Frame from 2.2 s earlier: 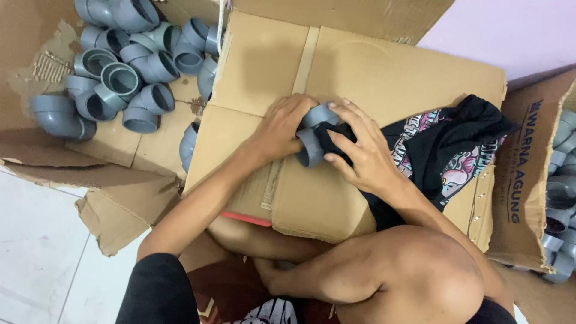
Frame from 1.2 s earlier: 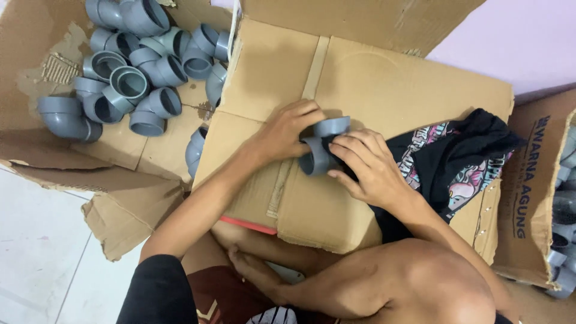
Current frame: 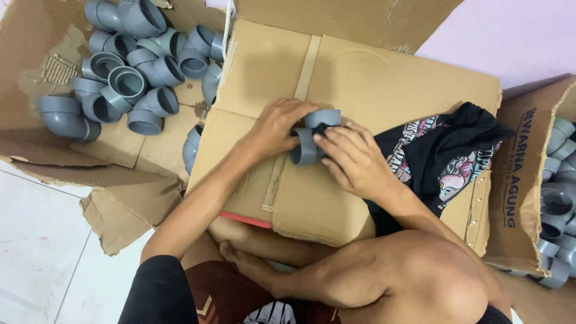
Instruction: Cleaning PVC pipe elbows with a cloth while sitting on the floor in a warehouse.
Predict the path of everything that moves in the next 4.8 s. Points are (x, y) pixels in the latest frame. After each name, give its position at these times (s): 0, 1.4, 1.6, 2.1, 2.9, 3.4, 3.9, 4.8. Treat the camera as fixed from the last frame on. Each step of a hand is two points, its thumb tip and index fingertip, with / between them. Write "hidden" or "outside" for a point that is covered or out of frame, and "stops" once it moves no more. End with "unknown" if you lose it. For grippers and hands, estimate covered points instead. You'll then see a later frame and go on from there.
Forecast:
gray PVC pipe elbow: (316, 137) (314, 130) (313, 122) (311, 114) (319, 141) (319, 138) (319, 136) (316, 132)
left hand: (308, 132)/(319, 111) (305, 125)/(304, 114) (305, 122)/(303, 108) (300, 113)/(297, 105) (327, 138)/(329, 113) (322, 134)/(325, 111) (314, 133)/(321, 111) (296, 127)/(305, 109)
right hand: (321, 158)/(316, 138) (325, 159)/(329, 124) (324, 155)/(331, 119) (311, 179)/(316, 140) (319, 168)/(323, 132) (325, 165)/(331, 128) (321, 164)/(326, 126) (338, 143)/(343, 110)

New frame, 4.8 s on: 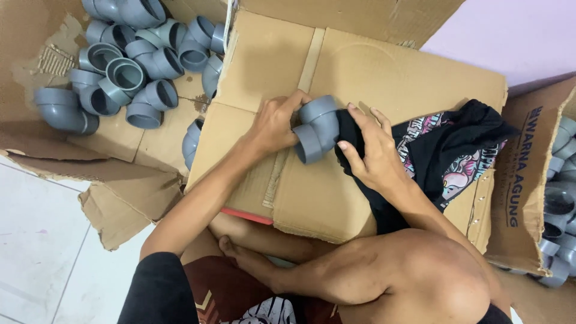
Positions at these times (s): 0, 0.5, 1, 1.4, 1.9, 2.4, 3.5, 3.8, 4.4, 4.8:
left hand: (298, 124)/(308, 106) (296, 114)/(305, 98) (306, 120)/(319, 102) (313, 118)/(318, 107) (307, 112)/(311, 110) (299, 108)/(311, 104) (315, 111)/(314, 111) (314, 113)/(317, 108) (311, 121)/(316, 109) (306, 124)/(315, 116)
right hand: (341, 141)/(347, 108) (329, 153)/(329, 123) (326, 160)/(321, 129) (322, 168)/(325, 127) (328, 148)/(339, 106) (329, 158)/(319, 141) (329, 154)/(340, 113) (329, 153)/(339, 113) (326, 159)/(333, 120) (324, 161)/(330, 124)

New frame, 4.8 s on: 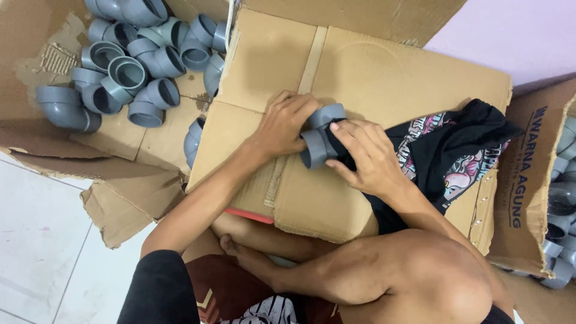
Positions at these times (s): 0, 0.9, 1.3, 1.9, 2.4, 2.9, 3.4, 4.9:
gray PVC pipe elbow: (323, 136) (321, 133) (319, 130) (317, 118) (320, 129) (323, 134) stops
left hand: (308, 123)/(317, 115) (314, 120)/(317, 112) (314, 117)/(317, 106) (308, 112)/(309, 94) (315, 120)/(323, 104) (323, 126)/(324, 107) (325, 129)/(328, 108) (313, 124)/(325, 108)
right hand: (325, 161)/(331, 123) (322, 160)/(327, 127) (329, 152)/(335, 116) (332, 151)/(327, 125) (337, 143)/(334, 119) (349, 129)/(358, 109) (343, 135)/(348, 129) (338, 148)/(334, 134)

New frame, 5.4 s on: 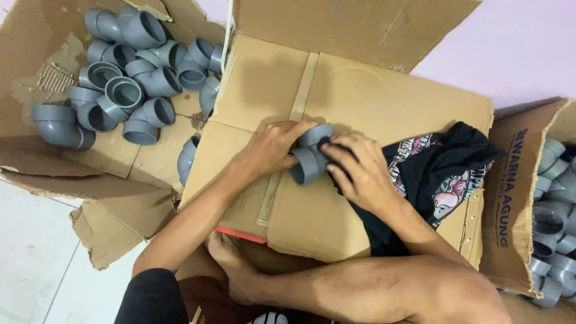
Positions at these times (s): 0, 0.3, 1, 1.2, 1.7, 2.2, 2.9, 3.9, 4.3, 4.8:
gray PVC pipe elbow: (312, 154) (312, 155) (312, 155) (312, 154) (313, 153) (314, 156) (315, 149) (318, 158) (316, 161) (320, 165)
left hand: (310, 152)/(314, 127) (313, 155)/(319, 128) (307, 148)/(318, 127) (308, 148)/(318, 127) (308, 148)/(318, 125) (306, 149)/(313, 128) (306, 144)/(306, 123) (319, 151)/(320, 131) (319, 151)/(319, 134) (321, 155)/(325, 140)
right hand: (329, 165)/(323, 145) (327, 168)/(320, 158) (334, 160)/(330, 146) (329, 164)/(324, 147) (337, 155)/(333, 142) (334, 160)/(330, 146) (341, 151)/(342, 143) (338, 158)/(337, 145) (329, 167)/(316, 151) (332, 160)/(335, 152)

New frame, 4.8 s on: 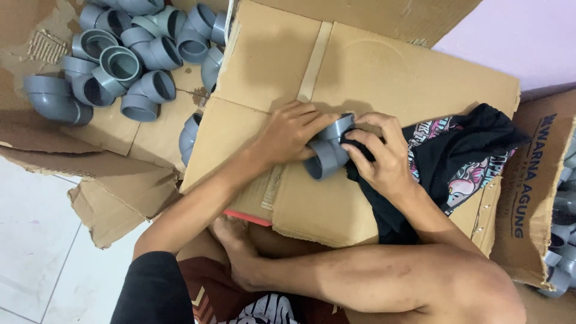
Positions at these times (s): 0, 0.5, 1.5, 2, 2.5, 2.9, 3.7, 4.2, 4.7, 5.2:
gray PVC pipe elbow: (329, 147) (327, 147) (325, 130) (325, 120) (324, 116) (322, 115) (323, 134) (321, 133) (323, 126) (324, 127)
left hand: (331, 136)/(337, 120) (321, 127)/(334, 117) (324, 124)/(326, 99) (314, 115)/(318, 96) (314, 112)/(317, 94) (317, 111)/(315, 90) (322, 117)/(332, 107) (315, 114)/(325, 104) (321, 120)/(321, 95) (324, 121)/(324, 97)
right hand: (344, 142)/(347, 133) (339, 146)/(330, 140) (350, 138)/(346, 117) (349, 139)/(346, 112) (341, 146)/(342, 115) (339, 146)/(338, 118) (351, 140)/(339, 132) (346, 141)/(332, 129) (353, 137)/(347, 120) (352, 136)/(350, 117)

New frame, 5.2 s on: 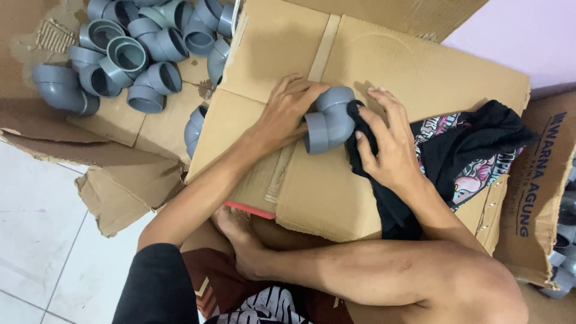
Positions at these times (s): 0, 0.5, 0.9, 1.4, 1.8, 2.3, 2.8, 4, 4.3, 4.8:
gray PVC pipe elbow: (330, 120) (325, 115) (319, 110) (319, 110) (315, 109) (330, 130) (328, 126) stops
left hand: (330, 114)/(331, 89) (310, 138)/(376, 115) (329, 132)/(376, 101) (349, 105)/(378, 69) (294, 69)/(315, 77) (317, 117)/(324, 115) (330, 154)/(325, 105) (313, 125)/(325, 104) (307, 125)/(322, 104) (308, 125)/(323, 102)
right hand: (359, 128)/(357, 109) (360, 133)/(354, 112) (355, 132)/(347, 117) (354, 135)/(349, 115) (355, 132)/(345, 111) (352, 138)/(336, 124) (356, 134)/(346, 119) (357, 134)/(342, 122) (360, 131)/(349, 116) (359, 131)/(354, 112)

